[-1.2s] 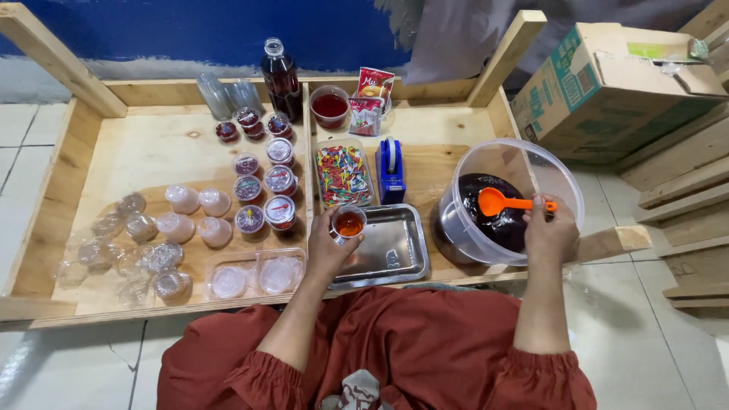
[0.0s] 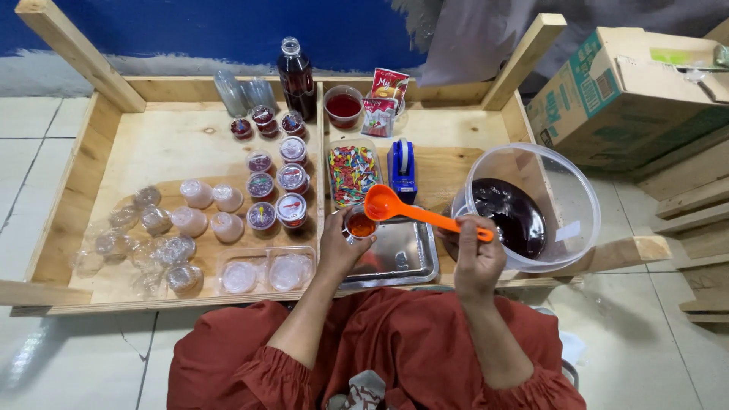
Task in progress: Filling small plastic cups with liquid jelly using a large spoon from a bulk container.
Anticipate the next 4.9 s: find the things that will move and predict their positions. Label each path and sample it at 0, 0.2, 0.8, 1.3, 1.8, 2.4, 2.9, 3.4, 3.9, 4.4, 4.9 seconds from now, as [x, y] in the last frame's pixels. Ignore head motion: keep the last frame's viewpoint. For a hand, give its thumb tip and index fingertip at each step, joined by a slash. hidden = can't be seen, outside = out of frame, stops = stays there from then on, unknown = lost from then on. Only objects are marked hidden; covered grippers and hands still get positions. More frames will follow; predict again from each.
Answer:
orange plastic ladle spoon: [419, 213] [394, 221] [552, 192] [521, 207] [548, 201] [408, 220] [417, 212] [534, 205] [542, 204] [439, 208] [377, 232]
small clear plastic cup of red jelly: [361, 225] [360, 226] [361, 224] [360, 225] [361, 225] [359, 226] [360, 225] [358, 233] [355, 246] stops
left hand: [376, 241]/[351, 208] [375, 240]/[350, 208] [372, 241]/[350, 208] [371, 242]/[349, 207] [371, 243]/[350, 209] [375, 241]/[350, 209] [374, 243]/[349, 210] [365, 249]/[348, 215] [362, 261]/[350, 230] [364, 260]/[347, 229] [351, 255]/[343, 229]
right hand: [468, 223]/[458, 224] [422, 240]/[419, 240] [610, 209]/[603, 208] [547, 204]/[543, 204] [625, 216]/[608, 217] [448, 229]/[435, 230] [458, 233]/[443, 229] [568, 208]/[565, 207] [599, 208]/[589, 209] [493, 211]/[478, 213] [386, 243]/[383, 243]

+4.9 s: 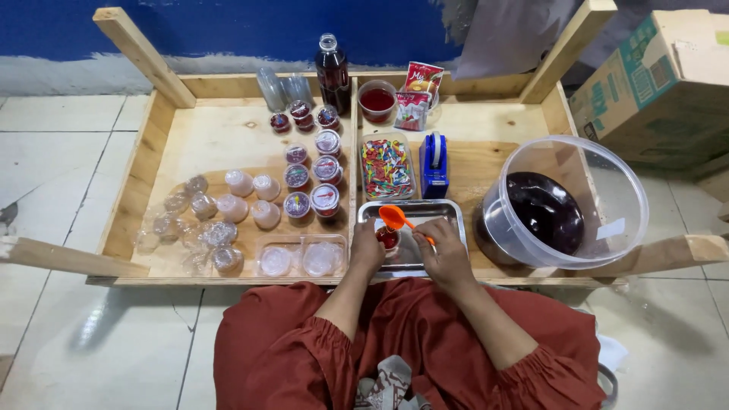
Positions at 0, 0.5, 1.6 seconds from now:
orange plastic ladle spoon: [406, 222] [436, 228] [440, 238]
left hand: [381, 246]/[373, 220] [338, 220]/[336, 211] [300, 242]/[300, 243]
right hand: [414, 233]/[411, 232] [465, 236]/[463, 233] [319, 248]/[317, 247]

